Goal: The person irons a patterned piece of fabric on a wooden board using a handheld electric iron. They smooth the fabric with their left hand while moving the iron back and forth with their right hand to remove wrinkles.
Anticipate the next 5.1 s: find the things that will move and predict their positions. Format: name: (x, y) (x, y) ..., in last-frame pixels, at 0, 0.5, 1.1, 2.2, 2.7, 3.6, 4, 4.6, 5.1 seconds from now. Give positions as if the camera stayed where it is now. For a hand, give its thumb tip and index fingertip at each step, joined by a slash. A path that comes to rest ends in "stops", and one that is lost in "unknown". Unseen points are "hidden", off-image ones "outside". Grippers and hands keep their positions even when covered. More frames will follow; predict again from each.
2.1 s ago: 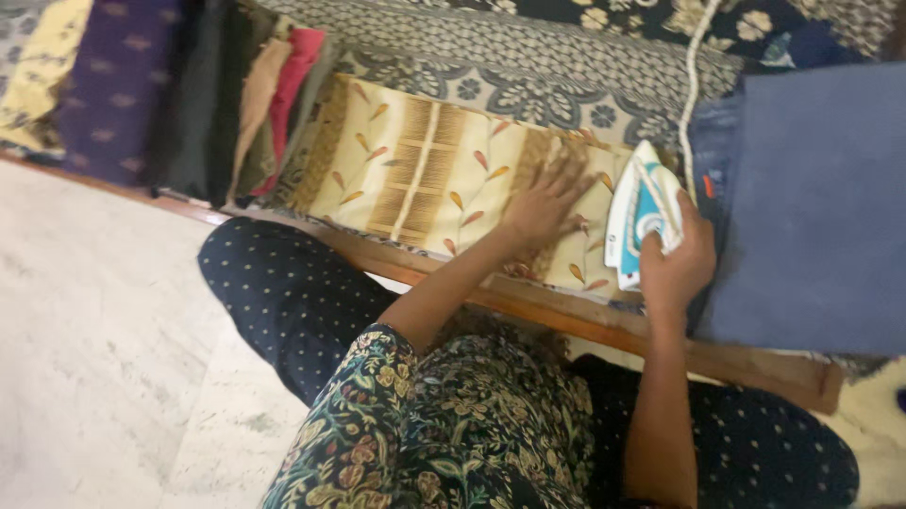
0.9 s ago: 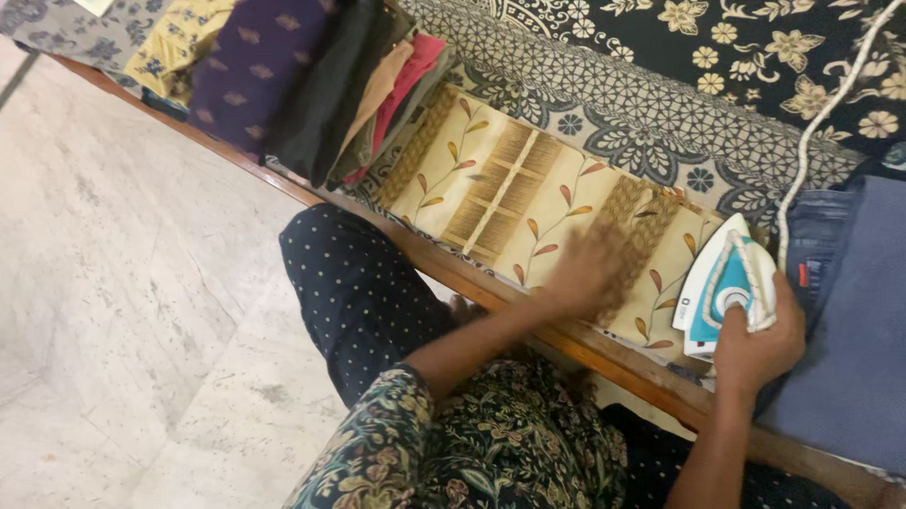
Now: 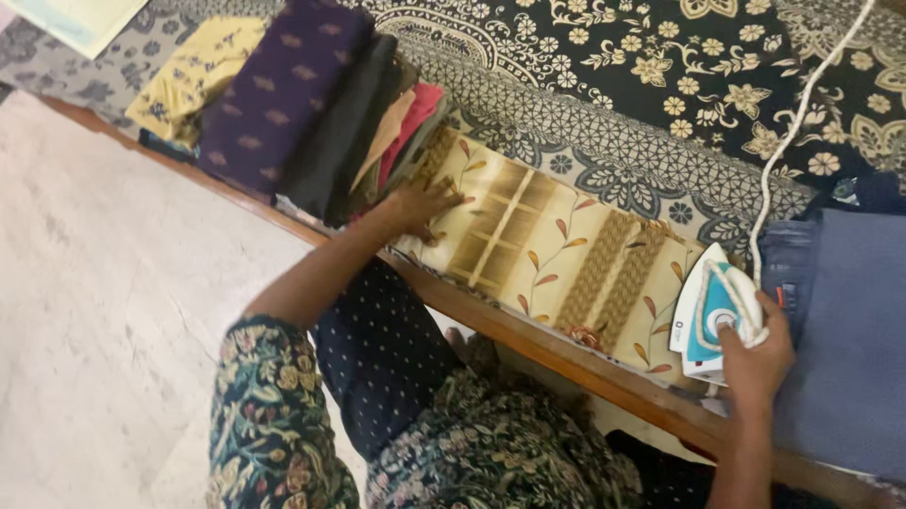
white and teal electric iron: (716, 311) (526, 264) (616, 292) (448, 229) (604, 246) (705, 299) (715, 305) stops
left hand: (429, 251)/(468, 200) (412, 237)/(451, 176) (410, 231)/(446, 169) (424, 188)/(439, 173) (406, 190)/(428, 172) (649, 310)/(665, 264) (540, 191)/(528, 150) (471, 194)/(473, 142) (446, 215)/(451, 178)
right hand: (722, 320)/(753, 294) (538, 300)/(538, 255) (629, 325)/(642, 280) (464, 251)/(442, 210) (612, 266)/(629, 226) (714, 316)/(744, 282) (722, 321)/(750, 289) stops

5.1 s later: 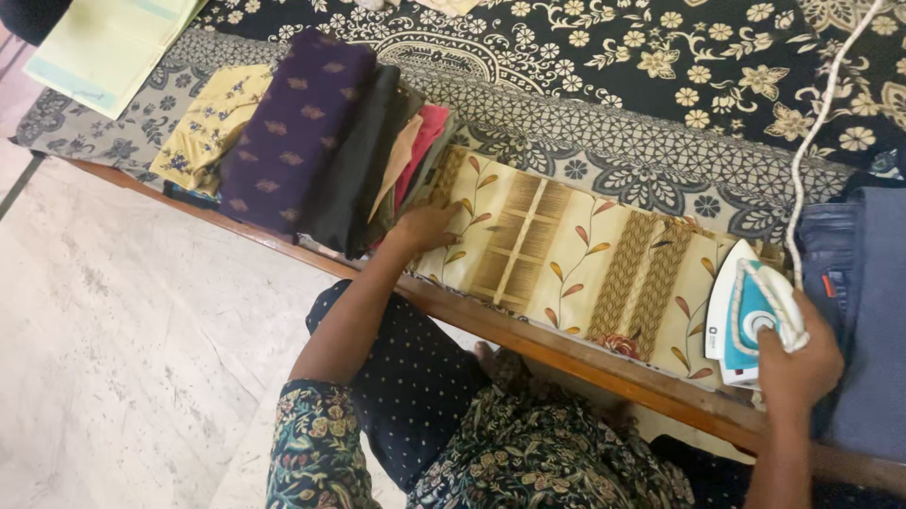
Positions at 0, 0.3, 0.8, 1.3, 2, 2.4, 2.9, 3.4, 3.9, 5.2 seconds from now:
white and teal electric iron: (750, 311) (707, 320) (581, 291) (734, 315) (731, 317) (734, 316) (733, 317) (731, 318) (731, 323) (497, 255)
left hand: (458, 243)/(460, 205) (457, 244)/(460, 205) (455, 239)/(453, 202) (441, 244)/(431, 223) (669, 310)/(668, 260) (535, 234)/(519, 192) (659, 288)/(651, 236) (603, 245)/(595, 201) (477, 212)/(470, 166) (435, 222)/(449, 201)
right hand: (767, 334)/(795, 304) (717, 346)/(741, 310) (600, 311)/(605, 267) (746, 334)/(780, 310) (744, 329)/(778, 309) (745, 328)/(779, 309) (745, 328)/(779, 304) (743, 329)/(778, 306) (742, 335)/(777, 310) (496, 274)/(503, 230)

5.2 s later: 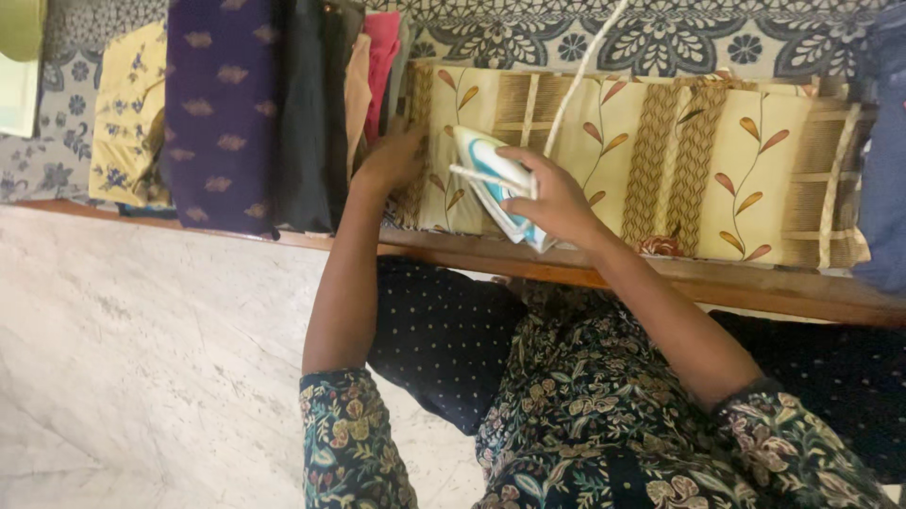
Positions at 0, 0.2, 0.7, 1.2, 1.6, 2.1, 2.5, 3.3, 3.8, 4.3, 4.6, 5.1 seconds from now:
white and teal electric iron: (498, 184) (534, 180) (529, 156) (714, 165) (719, 134) (757, 190) (728, 187) (703, 218) (763, 184) (697, 220) (665, 180) (632, 200)
left hand: (417, 161)/(424, 131) (407, 158)/(401, 130) (403, 157)/(415, 116) (401, 168)/(410, 124) (403, 166)/(403, 140) (434, 182)/(424, 140) (449, 191)/(446, 142) (474, 207)/(471, 144) (480, 209)/(480, 142) (480, 208)/(476, 141) (474, 203)/(475, 141) (419, 185)/(395, 140)
right hand: (504, 207)/(497, 151) (527, 238)/(538, 170) (513, 190)/(528, 128) (702, 190)/(739, 141) (708, 151)/(750, 99) (769, 197)/(796, 144) (714, 204)/(756, 147) (723, 246)/(725, 196) (774, 201)/(793, 153) (721, 241)/(726, 191) (674, 196)/(690, 150) (640, 227)/(649, 176)

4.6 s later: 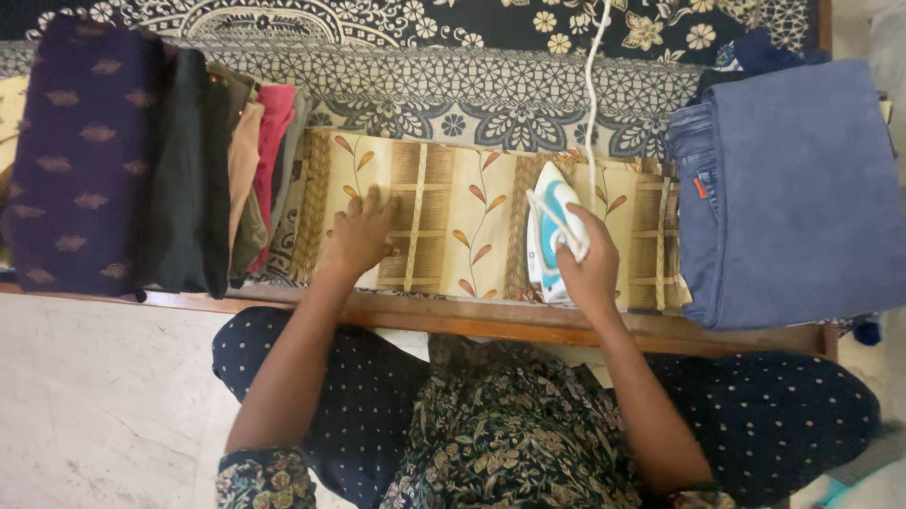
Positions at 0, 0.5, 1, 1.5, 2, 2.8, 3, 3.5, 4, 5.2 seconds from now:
white and teal electric iron: (555, 233) (529, 250) (500, 238) (483, 251) (465, 238) (424, 252) (430, 259) (432, 271) stops
left hand: (393, 255)/(392, 198) (338, 238)/(313, 195) (346, 241)/(302, 175) (327, 231)/(300, 178) (322, 229)/(299, 172) (327, 226)/(320, 162) (337, 224)/(323, 161) (447, 307)/(444, 270) (383, 208)/(402, 216) (463, 296)/(443, 192)
right hand: (563, 247)/(571, 208) (537, 273)/(540, 229) (499, 264)/(504, 211) (489, 280)/(489, 231) (452, 255)/(467, 204) (423, 278)/(420, 229) (433, 283)/(450, 228) (484, 214)/(489, 207) (463, 243)/(468, 254) (467, 247)/(470, 186)

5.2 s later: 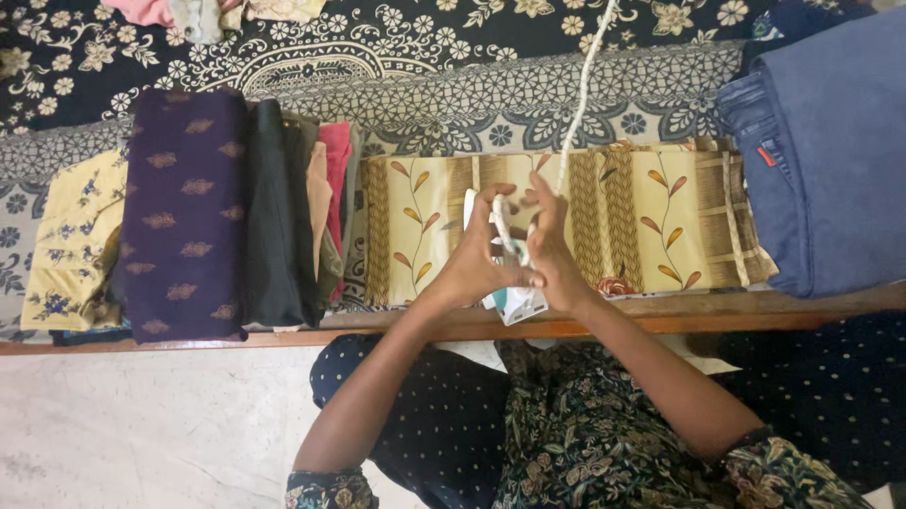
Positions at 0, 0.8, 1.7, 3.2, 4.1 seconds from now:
white and teal electric iron: (507, 266) (507, 272) (497, 267) (510, 278) (590, 207)
left hand: (539, 284)/(509, 186) (500, 217)/(491, 193) (501, 225)/(488, 191) (497, 217)/(501, 193) (373, 225)/(342, 192)
right hand: (544, 235)/(534, 177) (495, 283)/(515, 229) (513, 268)/(513, 216) (506, 270)/(523, 199) (598, 205)/(601, 161)

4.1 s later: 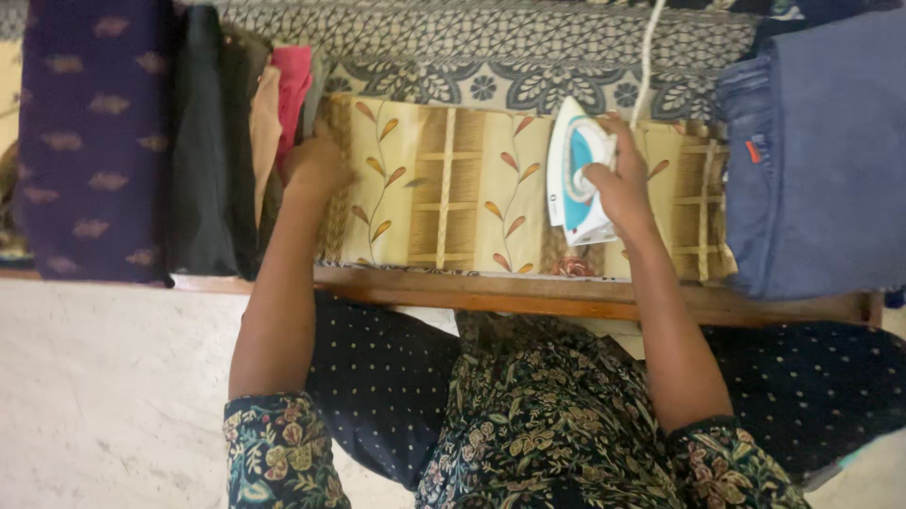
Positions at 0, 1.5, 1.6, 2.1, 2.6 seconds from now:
white and teal electric iron: (580, 171) (879, 224) (868, 214) (865, 201) (860, 204)
cream and brown leaf-patterned fabric: (517, 191) (633, 200) (630, 201) (617, 184) (631, 192)
left hand: (347, 171)/(313, 129) (566, 171)/(536, 114) (618, 182)/(582, 125) (653, 193)/(645, 150) (604, 187)/(600, 151)
right hand: (589, 170)/(598, 121) (883, 231)/outside (874, 223)/outside (869, 208)/outside (864, 213)/(903, 171)

